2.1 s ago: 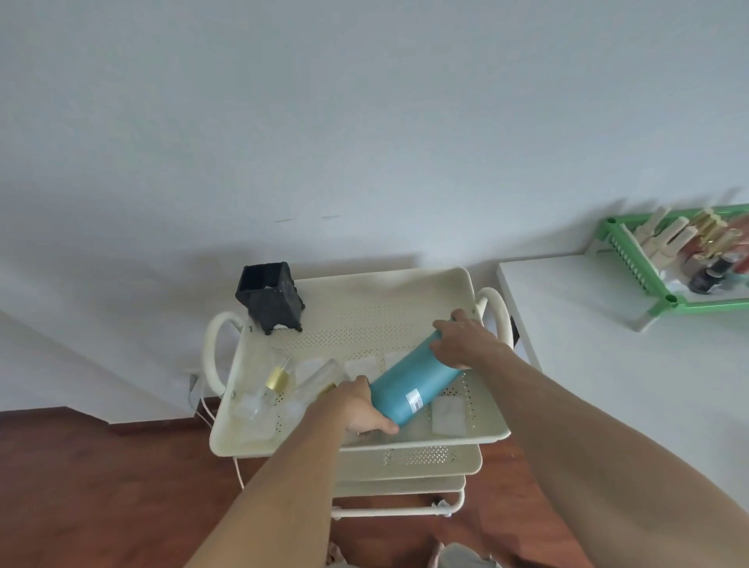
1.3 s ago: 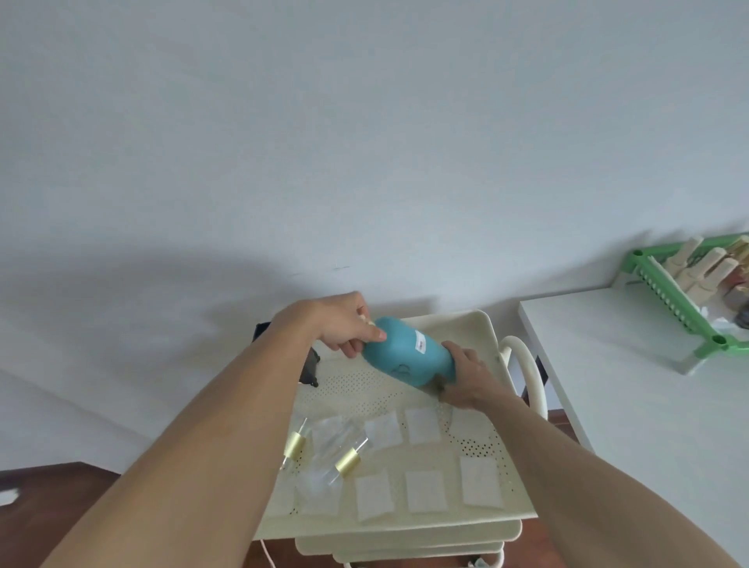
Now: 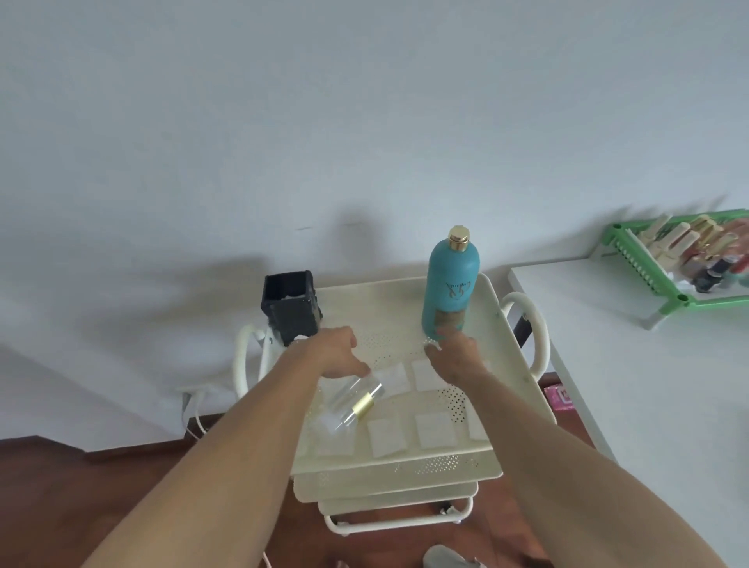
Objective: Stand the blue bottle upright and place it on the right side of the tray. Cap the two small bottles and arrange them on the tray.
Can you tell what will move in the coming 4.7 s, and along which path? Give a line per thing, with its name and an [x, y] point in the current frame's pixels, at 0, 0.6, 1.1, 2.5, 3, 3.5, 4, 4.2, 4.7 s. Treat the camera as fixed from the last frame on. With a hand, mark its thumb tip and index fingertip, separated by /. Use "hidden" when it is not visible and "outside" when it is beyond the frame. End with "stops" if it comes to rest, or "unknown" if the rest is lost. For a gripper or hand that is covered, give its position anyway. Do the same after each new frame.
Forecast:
small clear bottle with gold band: [357, 403] [347, 403] [362, 346] [396, 318] stops
small clear bottle with gold band: [303, 396] [303, 396] [303, 396] [303, 396] [303, 396] [303, 388] [314, 379] [329, 362] [352, 335]
left hand: [372, 371]/[354, 342] [331, 434]/[320, 394] [353, 344]/[346, 320] [346, 334]/[342, 314] [302, 410]/[284, 378] [286, 423]/[281, 373] [284, 410]/[277, 376] [300, 383]/[295, 351] [337, 331]/[349, 305]
right hand: [429, 345]/[439, 333] [366, 380]/[373, 384] [383, 344]/[389, 346] [375, 355]/[388, 349] [315, 375]/[324, 356] [311, 377]/[314, 356] [335, 370]/[332, 360] [352, 363]/[346, 342] [358, 350]/[367, 334]

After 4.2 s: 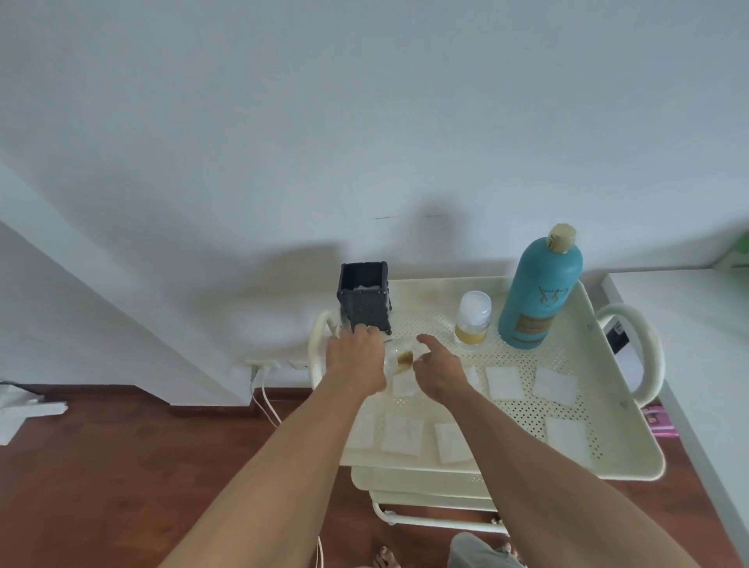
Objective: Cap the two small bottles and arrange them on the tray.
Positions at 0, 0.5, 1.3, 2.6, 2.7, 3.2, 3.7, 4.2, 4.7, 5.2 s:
blue bottle with gold cap: [540, 290] [540, 290] [540, 290] [545, 283] [552, 280] [570, 274] stops
small clear bottle with gold band: [473, 317] [473, 317] [473, 317] [491, 303] [497, 300] [512, 294] stops
small clear bottle with gold band: [400, 356] [426, 330] [439, 318] [424, 314] [424, 314] [424, 314] [424, 314] [424, 314] [429, 314] [471, 302]
left hand: [372, 375]/[368, 342] [412, 326]/[426, 301] [435, 316]/[443, 288] [499, 320]/[476, 315] [504, 318]/[481, 311] [517, 311]/[492, 301] [489, 336]/[476, 320] [414, 353]/[411, 349] [408, 316]/[414, 331] [453, 303]/[461, 322]
right hand: [424, 361]/[417, 338] [430, 347]/[439, 331] [435, 348]/[446, 332] [520, 327]/[542, 324] [529, 325]/[548, 325] [542, 323]/[563, 324] [534, 330]/[555, 328] [474, 331]/[475, 330] [448, 325]/[442, 327] [484, 320]/[478, 326]

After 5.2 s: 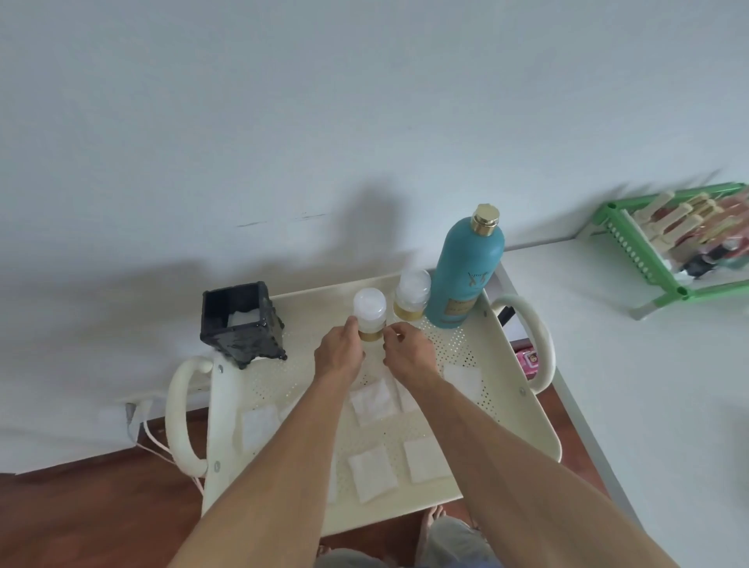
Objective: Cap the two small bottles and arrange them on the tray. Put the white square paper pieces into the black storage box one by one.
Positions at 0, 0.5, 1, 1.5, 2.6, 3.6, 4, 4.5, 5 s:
small clear bottle with gold band: [370, 314] [379, 297] stops
white square paper piece: [260, 427] [260, 427] [260, 427] hidden [273, 378] [173, 329] [187, 307] [236, 308] [244, 309]
white square paper piece: [289, 411] [295, 412] [300, 412] [306, 413] [283, 319] [230, 309] [230, 310] hidden hidden
left hand: [351, 316]/[362, 337] [361, 302]/[375, 326] [335, 317]/[349, 342] [262, 408]/[262, 383] [257, 378]/[264, 365] [167, 324]/[164, 322] [187, 299]/[174, 310] [230, 303]/[221, 312] [238, 310]/[241, 307]
right hand: [386, 329]/[381, 333] [388, 315]/[384, 326] [379, 327]/[378, 329] [321, 382]/[326, 377] [301, 308]/[299, 313] [258, 303]/[264, 292] [242, 314]/[242, 275] [248, 325]/[252, 273] [250, 325]/[253, 272]

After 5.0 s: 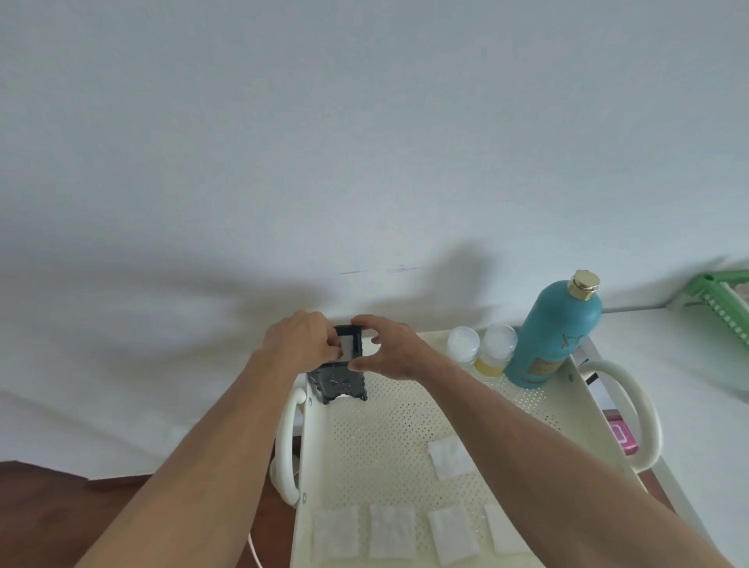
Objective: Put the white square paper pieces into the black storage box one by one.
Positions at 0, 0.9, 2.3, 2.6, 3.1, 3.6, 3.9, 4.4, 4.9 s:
white square paper piece: [336, 533] [336, 533] [367, 424] [340, 399] [285, 367] [302, 343] [337, 344] [338, 347] [344, 349]
white square paper piece: [392, 531] [392, 531] [399, 403] [360, 342] [328, 349] [336, 352] hidden hidden hidden
left hand: [339, 348]/[340, 346] [340, 360]/[335, 374] [344, 421]/[350, 417] [336, 395]/[329, 404] [283, 361]/[277, 359] [299, 334]/[294, 340] [337, 338]/[331, 341] [339, 338]/[334, 338] [333, 344]/[335, 343]
right hand: [350, 363]/[352, 316] [376, 398]/[381, 357] [418, 391]/[411, 393] [382, 336]/[375, 338] [352, 338]/[342, 336] [347, 359]/[355, 318] [349, 371]/[357, 318] [348, 366]/[357, 314] [349, 367]/[361, 310]

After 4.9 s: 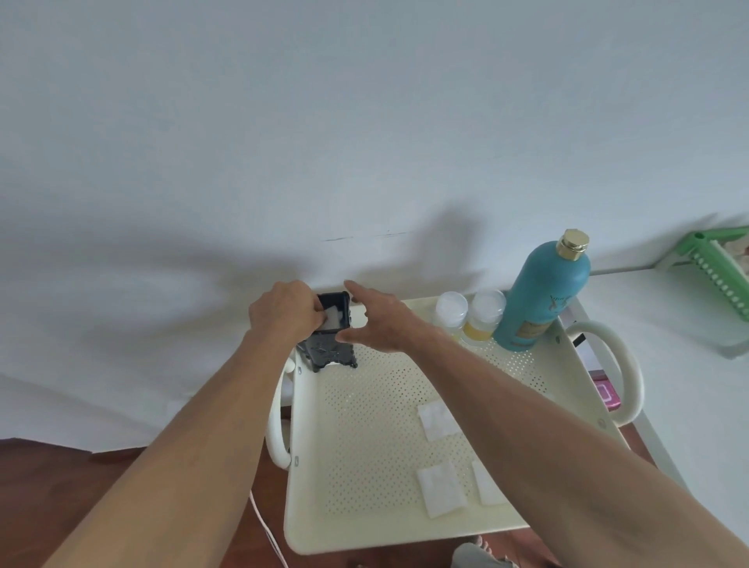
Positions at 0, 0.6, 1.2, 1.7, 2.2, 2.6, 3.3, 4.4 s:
white square paper piece: [438, 419] [438, 419] [438, 419] [439, 406] [384, 336] [293, 316] [275, 313] [329, 309]
white square paper piece: hidden [482, 414] [482, 414] [482, 405] [440, 331] [345, 312] [311, 317] hidden
left hand: [319, 313]/[322, 312] [370, 326]/[368, 330] [433, 407]/[420, 388] [426, 405]/[422, 399] [383, 335]/[391, 318] [283, 321]/[296, 311] [268, 316]/[277, 309] [321, 304]/[321, 293]
right hand: [336, 335]/[347, 278] [402, 359]/[410, 311] [482, 403]/[479, 390] [501, 403]/[491, 407] [455, 327]/[448, 329] [362, 308]/[359, 310] [328, 307]/[324, 305] [338, 331]/[338, 286]

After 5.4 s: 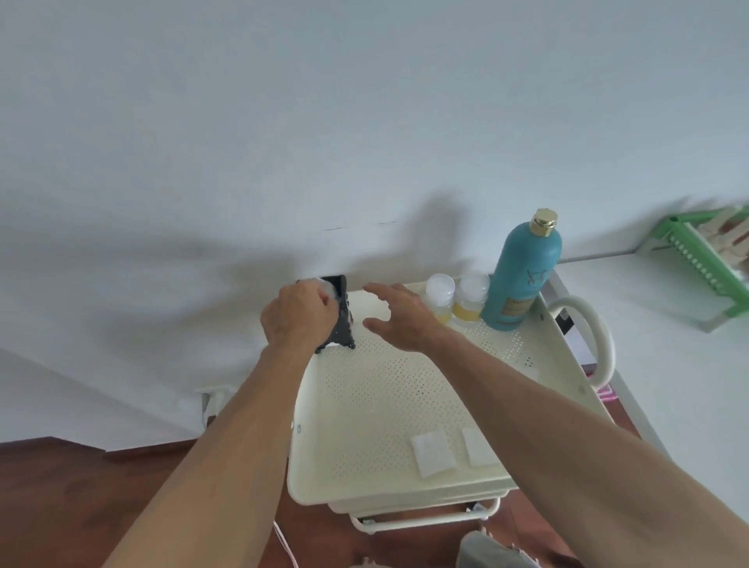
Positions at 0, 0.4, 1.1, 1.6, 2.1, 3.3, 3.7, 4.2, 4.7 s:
white square paper piece: [433, 452] [433, 452] [439, 458] [433, 418] [367, 348] [301, 288] [325, 292] stops
white square paper piece: hidden [531, 372] [519, 380] [498, 368] [409, 305] [326, 294] hidden hidden hidden
left hand: [325, 295]/[326, 301] [405, 372]/[398, 365] [441, 436]/[440, 430] [423, 398]/[428, 394] [356, 324]/[362, 322] [292, 278]/[302, 269] [323, 290]/[321, 283] [322, 292]/[322, 286] [310, 281]/[311, 283]
right hand: [365, 318]/[365, 282] [444, 357]/[444, 327] [545, 391]/[536, 386] [527, 374]/[515, 375] [436, 304]/[426, 309] [334, 306]/[337, 269] [332, 307]/[337, 271] [333, 306]/[337, 270] [344, 303]/[349, 265]

